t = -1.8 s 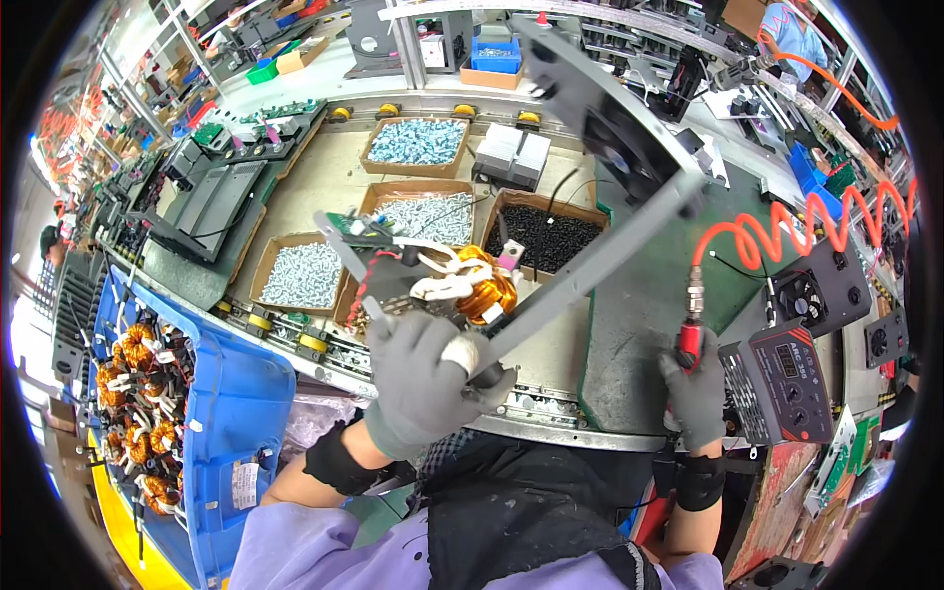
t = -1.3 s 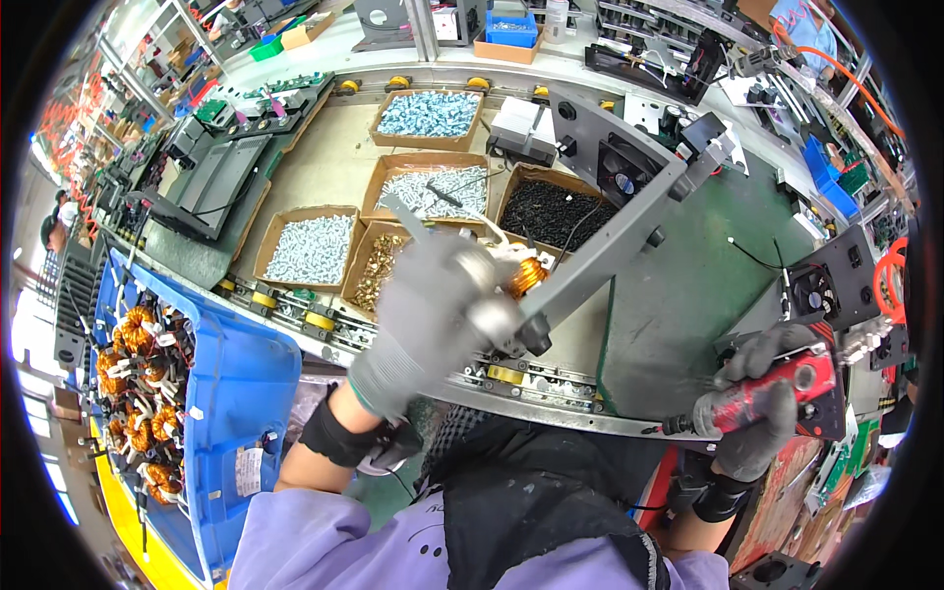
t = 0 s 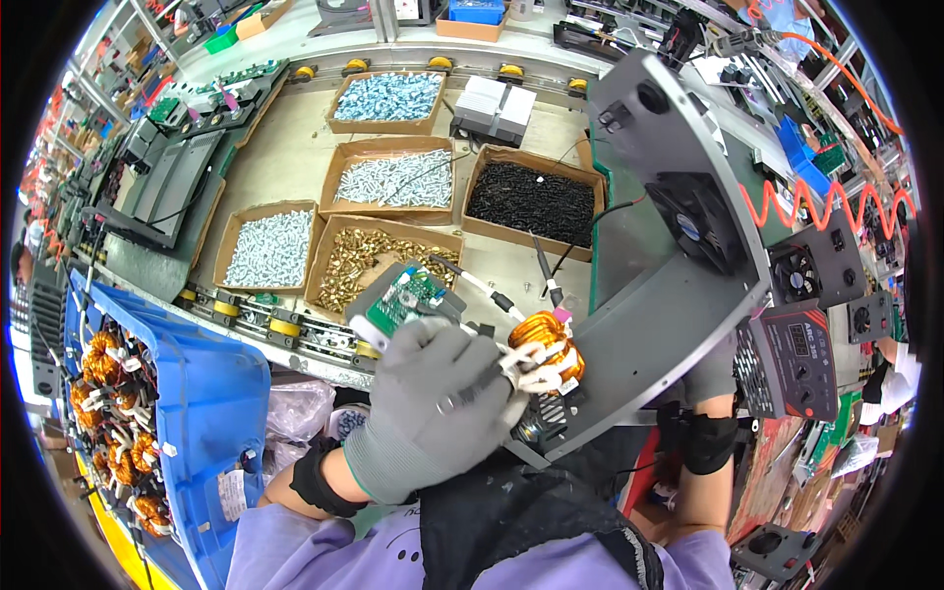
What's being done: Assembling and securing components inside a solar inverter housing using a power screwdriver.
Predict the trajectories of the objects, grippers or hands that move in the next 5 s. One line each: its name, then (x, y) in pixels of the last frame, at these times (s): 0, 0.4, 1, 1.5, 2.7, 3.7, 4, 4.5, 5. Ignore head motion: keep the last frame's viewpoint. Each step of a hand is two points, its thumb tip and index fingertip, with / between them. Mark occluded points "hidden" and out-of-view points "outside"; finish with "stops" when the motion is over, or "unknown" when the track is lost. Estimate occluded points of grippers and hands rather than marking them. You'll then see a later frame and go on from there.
grey inverter housing with fan and copper coil: (642, 317) (589, 257) stops
red pneumatic screwdriver: hidden (676, 337) (625, 403) (644, 388) (633, 389) (682, 444) (669, 446) (666, 448) (745, 504)
grey inverter housing with red-trimmed control panel: (797, 324) (797, 324) (797, 324) (797, 324) (797, 324) (797, 324) (797, 324) (797, 324) (817, 311)
left hand: (511, 401)/(511, 373) (373, 185)/(366, 163) (360, 159)/(360, 156) (398, 224)/(404, 222) (355, 71)/(366, 79) (669, 375)/(657, 388) (687, 353)/(670, 367) (706, 368)/(687, 375) (827, 424)/(829, 413)
right hand: (682, 323)/(689, 304) (677, 331)/(668, 321) (615, 412)/(617, 369) (639, 408)/(651, 340) (625, 408)/(632, 354) (670, 458)/(685, 430) (652, 459)/(672, 429) (650, 463)/(664, 434) (732, 511)/(747, 485)

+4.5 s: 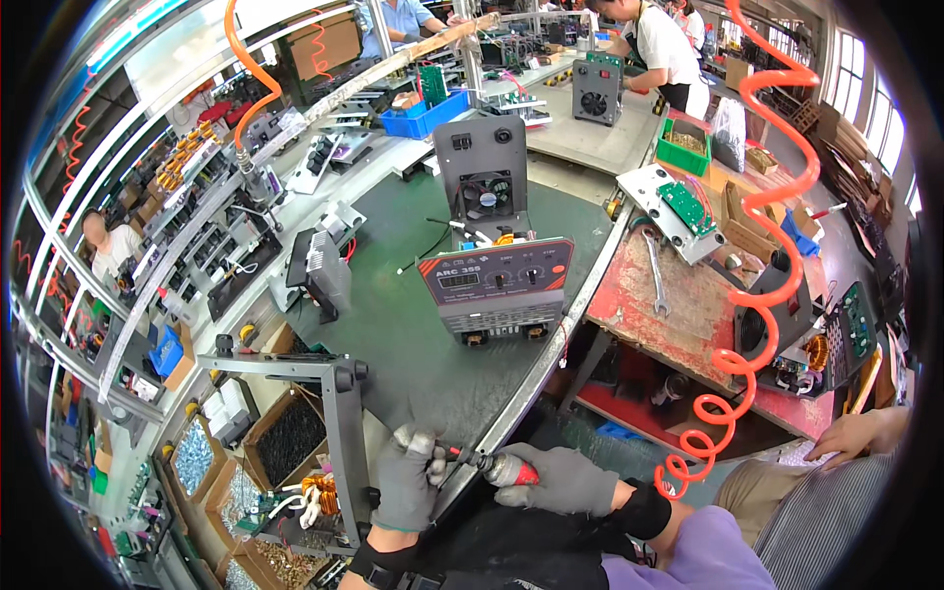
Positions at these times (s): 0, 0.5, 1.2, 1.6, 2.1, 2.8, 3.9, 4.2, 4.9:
red pneumatic screwdriver: (512, 471) (642, 400) (635, 359) (630, 311) (565, 279) (603, 260) (651, 283) (658, 301) (628, 336)
grey inverter housing with red-trimmed control panel: (494, 243) (482, 226) (409, 259) (517, 311) (537, 296) stops
silver finned heat sink with small green board: (443, 161) (443, 161) (443, 161) (443, 161) (443, 161) (443, 161) (432, 236) (422, 227) (495, 275)
left hand: (424, 427)/(430, 440) (589, 273)/(570, 273) (439, 246)/(417, 267) (482, 285)/(455, 296) (441, 351)/(417, 349) (419, 154)/(406, 157) (433, 240)/(414, 227) (431, 241)/(396, 238) (525, 276)/(481, 296)
right hand: (499, 502)/(508, 459) (624, 434)/(627, 385) (632, 384)/(619, 352) (628, 329)/(613, 308) (555, 306)/(547, 271) (593, 272)/(590, 252) (642, 286)/(631, 282) (657, 310)/(647, 306) (619, 367)/(633, 328)

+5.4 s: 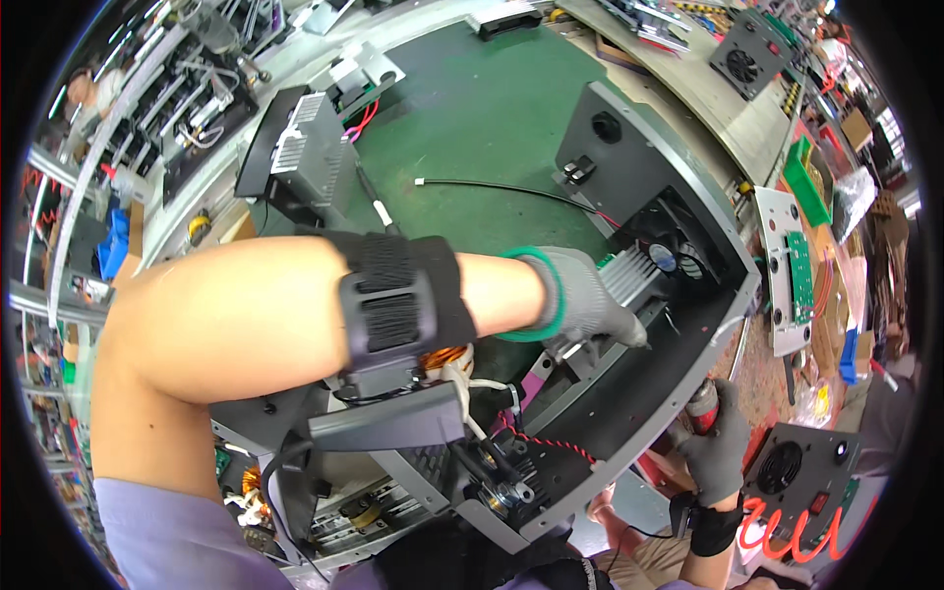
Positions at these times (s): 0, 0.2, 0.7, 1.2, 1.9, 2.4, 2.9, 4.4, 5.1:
red pneumatic screwdriver: (702, 404) (713, 415) (714, 418) (715, 420) (729, 405) (723, 391) (717, 377) (738, 400) (732, 404)
silver finned heat sink with small green board: (608, 299) (614, 308) (613, 312) (611, 311) (613, 316) (620, 322) (613, 323) stops
left hand: (655, 341)/(574, 339) (641, 358)/(586, 351) (642, 360)/(579, 346) (631, 364)/(559, 345) (637, 371)/(560, 339) (642, 366)/(564, 346) (631, 359)/(547, 306) (641, 366)/(578, 330) (643, 365)/(566, 343)
right hand: (673, 425)/(710, 386) (674, 418)/(709, 384) (673, 420)/(707, 386) (682, 421)/(725, 382) (702, 406)/(740, 368) (690, 390)/(737, 348) (740, 371)/(732, 368) (711, 403)/(750, 343) (703, 404)/(743, 355)

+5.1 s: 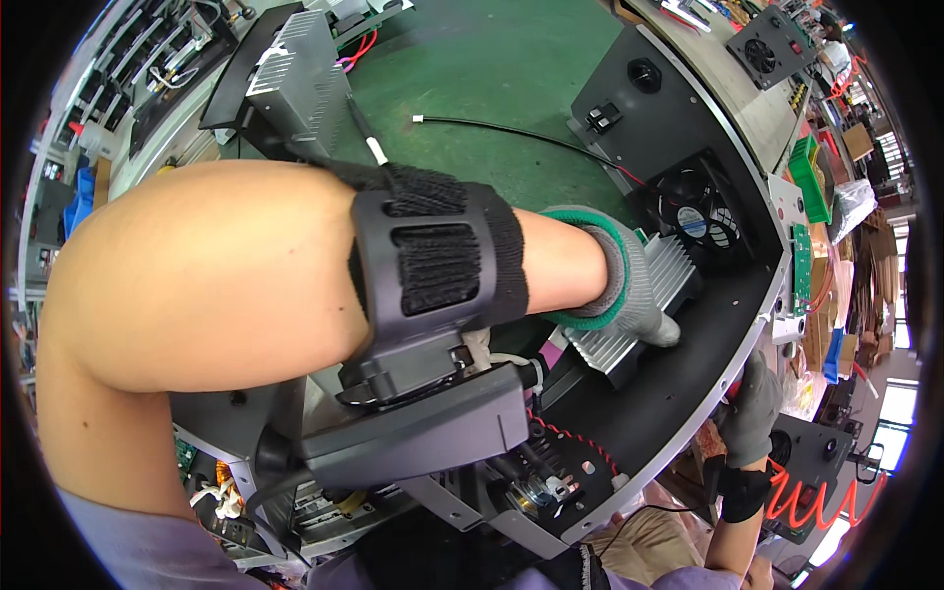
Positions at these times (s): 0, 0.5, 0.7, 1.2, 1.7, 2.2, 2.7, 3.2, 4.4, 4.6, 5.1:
red pneumatic screwdriver: (733, 389) (734, 382) (727, 380) (710, 359) (770, 408) (731, 461) (717, 469) (714, 483) (623, 446) (622, 443) (634, 431)
left hand: (664, 344)/(580, 314) (663, 353)/(578, 316) (655, 357)/(569, 319) (627, 257)/(569, 247) (829, 186)/(813, 182) (874, 369)/(843, 329) (860, 418)/(829, 364) (857, 427)/(812, 380) (565, 308)/(546, 272) (564, 314)/(556, 268) (553, 296)/(532, 249)
right hand: (703, 386)/(748, 341) (711, 377)/(752, 334) (707, 370)/(748, 330) (686, 381)/(730, 336) (733, 430)/(793, 377) (699, 495)/(754, 420) (681, 504)/(742, 424) (690, 525)/(717, 438) (601, 494)/(628, 425) (602, 491)/(630, 419) (612, 463)/(653, 409)

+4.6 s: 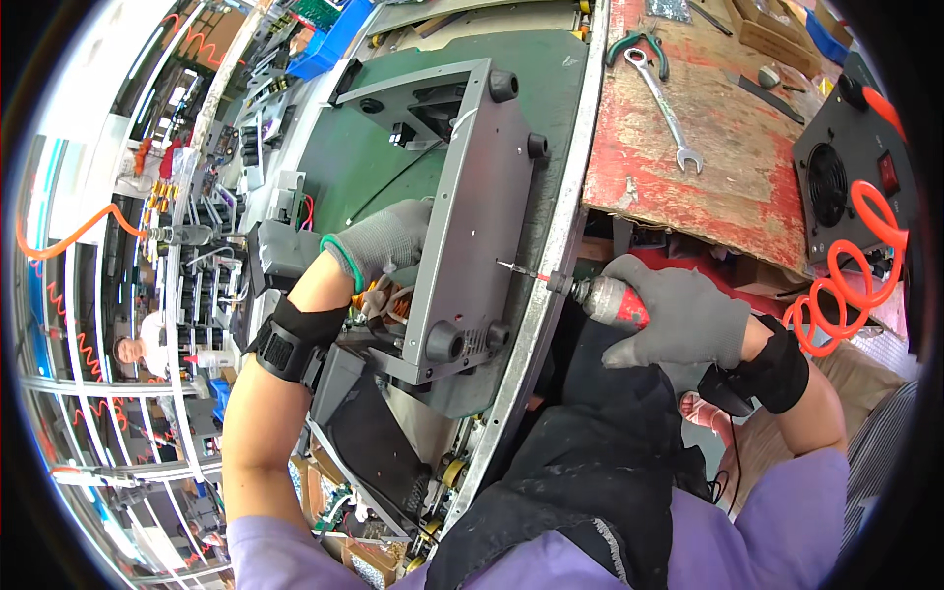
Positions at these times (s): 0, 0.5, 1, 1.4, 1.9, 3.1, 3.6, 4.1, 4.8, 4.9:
red pneumatic screwdriver: (614, 302) (611, 284) (609, 275) (625, 248) (564, 228) (622, 184) (676, 193) (684, 208) (639, 180) (636, 180)
circuit board module with heat sink and black shield: (285, 257) (285, 257) (285, 257) (285, 257) (285, 257) (297, 252) (283, 172) (389, 190) (407, 171) (407, 169)
left hand: (457, 248)/(457, 227) (465, 243)/(454, 228) (461, 234)/(456, 221) (406, 153)/(423, 132) (384, 151)/(400, 119) (286, 229)/(283, 238) (322, 229)/(327, 207) (405, 265)/(426, 248) (415, 254)/(428, 231) (412, 254)/(428, 228)
right hand: (616, 358)/(620, 278) (618, 326)/(611, 253) (626, 321)/(611, 246) (612, 308)/(616, 198) (553, 291)/(556, 172) (607, 247)/(613, 136) (659, 259)/(660, 157) (674, 267)/(673, 168) (635, 229)/(642, 150) (634, 228)/(640, 149)

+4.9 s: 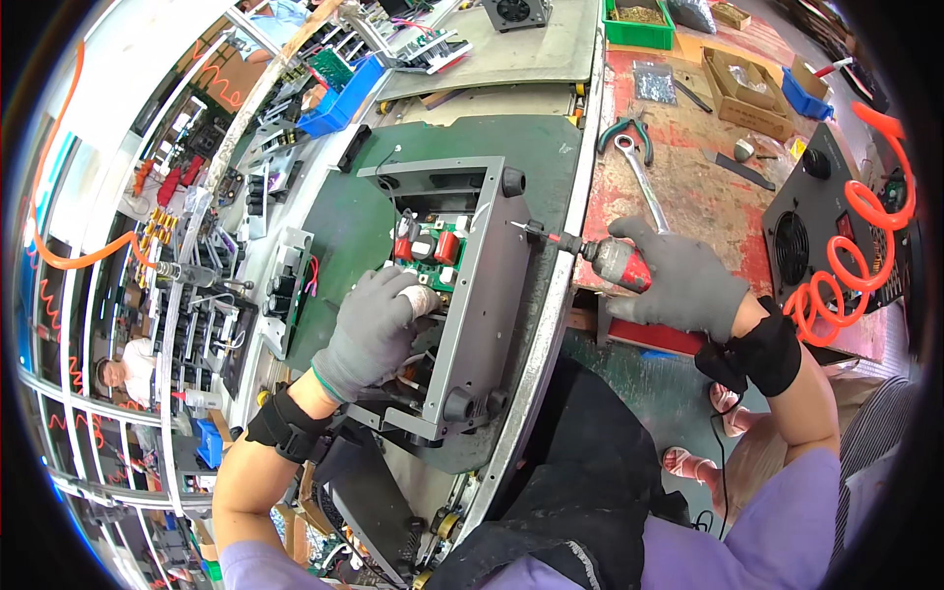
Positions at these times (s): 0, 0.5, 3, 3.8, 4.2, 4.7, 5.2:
red pneumatic screwdriver: (621, 264) (606, 242) (524, 481) (537, 494) (558, 494) (576, 477) (583, 457)
circuit board module with heat sink and black shield: (428, 252) (426, 255) (415, 274) stops
left hand: (422, 326)/(439, 304) (428, 327)/(438, 306) (278, 567)/(263, 541) (373, 480)/(372, 451) (408, 472)/(404, 442) (449, 436)/(452, 400) (447, 402)/(453, 367)
right hand: (618, 306)/(626, 235) (618, 273)/(608, 208) (510, 524)/(505, 442) (519, 532)/(519, 453) (539, 535)/(536, 460) (562, 520)/(557, 449) (569, 499)/(568, 428)

